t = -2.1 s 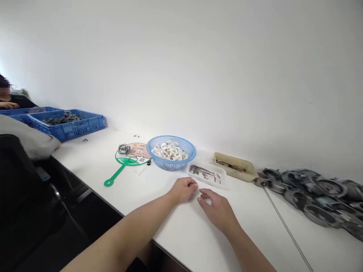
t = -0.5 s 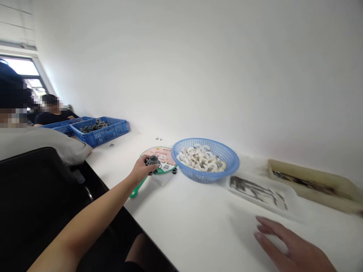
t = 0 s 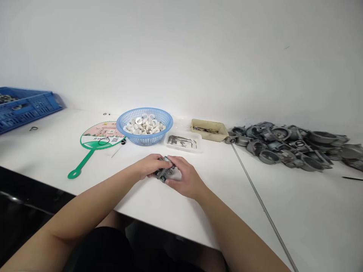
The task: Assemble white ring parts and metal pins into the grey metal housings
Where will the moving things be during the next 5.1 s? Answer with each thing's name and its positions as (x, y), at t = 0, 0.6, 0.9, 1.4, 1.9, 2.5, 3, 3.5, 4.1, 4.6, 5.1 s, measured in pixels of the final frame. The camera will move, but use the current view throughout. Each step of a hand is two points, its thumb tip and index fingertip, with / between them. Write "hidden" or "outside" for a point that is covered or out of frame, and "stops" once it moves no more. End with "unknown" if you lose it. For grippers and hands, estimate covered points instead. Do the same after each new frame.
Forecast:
grey metal housing: (164, 171) (174, 164) (176, 162) (173, 163) (173, 163) (176, 162) (177, 161) (177, 161) (173, 165) stops
left hand: (172, 164)/(166, 165) (167, 160)/(169, 151) (173, 171)/(173, 152) (173, 171)/(172, 155) (170, 173)/(173, 151) (132, 114)/(131, 113) (145, 118)/(144, 115) unknown
right hand: (168, 180)/(167, 157) (174, 170)/(178, 166) (178, 168)/(180, 166) (180, 168)/(177, 165) (176, 169)/(175, 154) (178, 169)/(179, 153) (181, 167)/(181, 152) (181, 168)/(180, 153) (174, 172)/(175, 154) stops

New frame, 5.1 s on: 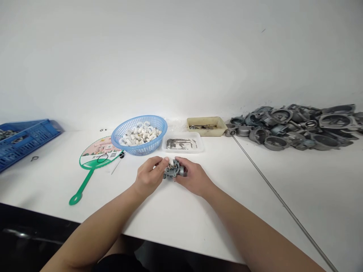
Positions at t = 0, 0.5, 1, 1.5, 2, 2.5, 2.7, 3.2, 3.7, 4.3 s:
left hand: (161, 164)/(169, 159) (164, 164)/(164, 154) (166, 158)/(166, 156) (168, 161)/(172, 155) (175, 172)/(173, 156) (176, 173)/(174, 157) (176, 176)/(175, 160) (172, 174)/(175, 161) (174, 174)/(174, 158) (173, 174)/(171, 156)
right hand: (176, 176)/(173, 160) (176, 176)/(173, 160) (176, 177)/(171, 159) (176, 177)/(171, 158) (175, 177)/(171, 159) (184, 170)/(183, 162) (181, 173)/(179, 163) (177, 178)/(173, 158) (177, 177)/(173, 157) (171, 176)/(171, 158)

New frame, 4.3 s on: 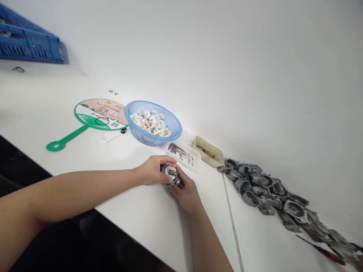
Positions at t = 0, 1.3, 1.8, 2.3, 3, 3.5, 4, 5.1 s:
right hand: (169, 181)/(173, 163) (201, 172)/(206, 164) (190, 153)/(188, 151) (187, 154)/(183, 152) (183, 153)/(182, 149) (184, 151)/(182, 149) (188, 150)/(186, 152) (184, 173)/(188, 175)

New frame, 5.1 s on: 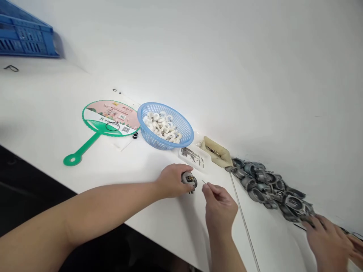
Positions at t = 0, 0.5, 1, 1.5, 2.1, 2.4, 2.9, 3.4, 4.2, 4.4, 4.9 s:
thin metal pin: (204, 183) (196, 187) (195, 188) (195, 186) (192, 186) (191, 186) (192, 186) stops
right hand: (204, 184)/(206, 183) (197, 187)/(197, 187) (197, 188)/(197, 188) (197, 187)/(196, 189) (194, 190)/(193, 189) (194, 193)/(193, 192) (196, 189)/(192, 191) (197, 190)/(194, 191) (200, 191)/(199, 196) (197, 190)/(193, 194) (195, 190)/(194, 195)

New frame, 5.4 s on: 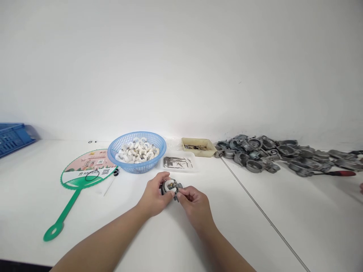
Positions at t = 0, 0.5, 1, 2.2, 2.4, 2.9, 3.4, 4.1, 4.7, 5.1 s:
right hand: (178, 191)/(180, 197) (178, 194)/(179, 194) (175, 197)/(175, 186) (174, 198)/(175, 185) (172, 197)/(174, 185) (173, 197)/(174, 186) (174, 194)/(177, 186) (175, 194)/(178, 184) stops

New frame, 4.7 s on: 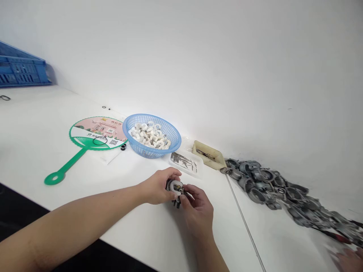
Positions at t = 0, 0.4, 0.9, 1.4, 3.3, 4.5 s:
grey metal housing: (176, 190) (176, 190) (175, 190) (177, 190) outside hidden
white plastic ring part: (176, 187) (176, 186) (176, 186) (177, 186) outside hidden
left hand: (176, 197)/(180, 175) (177, 197)/(180, 175) (177, 196)/(180, 175) (176, 196)/(180, 172) (166, 171)/(165, 173) (168, 169)/(167, 172)
right hand: (183, 194)/(186, 186) (183, 193)/(186, 185) (183, 192)/(187, 184) (179, 197)/(188, 179) (321, 270)/outside (210, 176)/(208, 173)

